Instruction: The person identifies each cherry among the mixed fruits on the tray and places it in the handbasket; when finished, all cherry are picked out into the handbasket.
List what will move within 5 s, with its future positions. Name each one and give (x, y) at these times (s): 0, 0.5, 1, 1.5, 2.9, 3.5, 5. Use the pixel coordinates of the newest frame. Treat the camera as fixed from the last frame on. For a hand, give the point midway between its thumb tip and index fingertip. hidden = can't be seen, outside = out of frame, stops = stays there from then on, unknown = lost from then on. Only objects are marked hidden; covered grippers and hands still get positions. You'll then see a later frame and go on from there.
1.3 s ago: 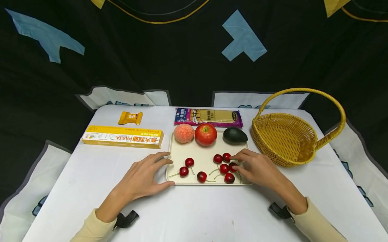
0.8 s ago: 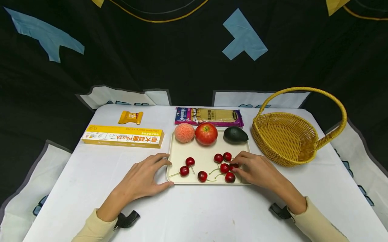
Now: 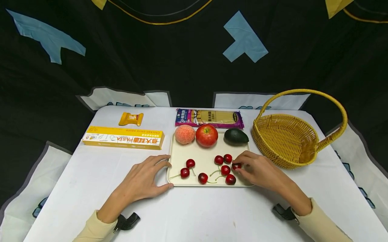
red cherry: (236, 167) (243, 156) (253, 144) (264, 134) (269, 131) stops
right hand: (230, 167) (237, 158) (247, 146) (258, 135) (262, 131) (261, 129) (235, 140)

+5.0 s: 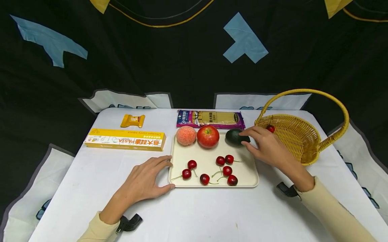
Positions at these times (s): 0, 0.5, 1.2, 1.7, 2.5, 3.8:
red cherry: (229, 159) (229, 159) (230, 159) (232, 156) (249, 141) (275, 132)
right hand: (236, 140) (219, 152) (223, 160) (225, 158) (242, 142) (268, 132)

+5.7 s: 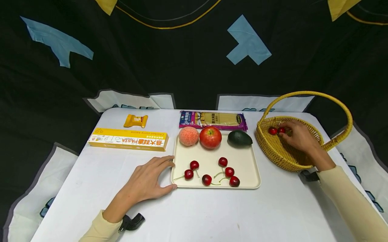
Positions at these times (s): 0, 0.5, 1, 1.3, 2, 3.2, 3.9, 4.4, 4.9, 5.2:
red cherry: (223, 162) (223, 162) (223, 162) (223, 162) (223, 162) (223, 161) (224, 158) (226, 155) (232, 155) (235, 156)
right hand: (274, 130) (271, 130) (262, 128) (253, 130) (227, 141) (216, 160) (217, 157) (219, 155) (226, 157) (228, 158)

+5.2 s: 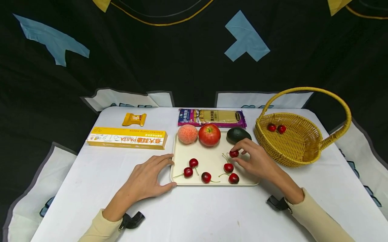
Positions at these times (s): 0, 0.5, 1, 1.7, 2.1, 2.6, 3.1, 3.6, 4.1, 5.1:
red cherry: (234, 153) (247, 146) (263, 135) (277, 131) (280, 129) (279, 129) (278, 131) stops
right hand: (227, 156) (241, 148) (257, 137) (271, 131) (273, 129) (273, 129) (271, 130) (271, 132) (271, 133) (257, 127)

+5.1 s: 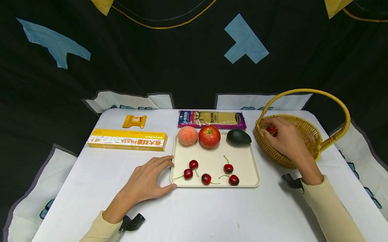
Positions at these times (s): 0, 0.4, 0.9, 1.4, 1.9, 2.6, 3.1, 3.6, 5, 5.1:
red cherry: (188, 173) (188, 173) (188, 173) (188, 173) (188, 173) (188, 173) (189, 177) (190, 176) (247, 135) (252, 135)
right hand: (257, 128) (244, 126) (225, 130) (211, 139) (198, 153) (185, 174) (183, 178) (184, 177) (243, 137) (246, 136)

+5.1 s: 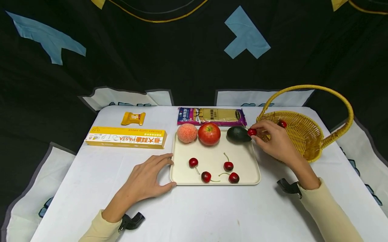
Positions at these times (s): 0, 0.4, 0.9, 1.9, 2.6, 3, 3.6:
red cherry: (252, 132) (265, 130) (272, 129) (272, 131) (270, 133) (269, 134) hidden
right hand: (247, 133) (259, 132) (268, 130) (265, 132) (264, 133) (264, 130) (257, 129)

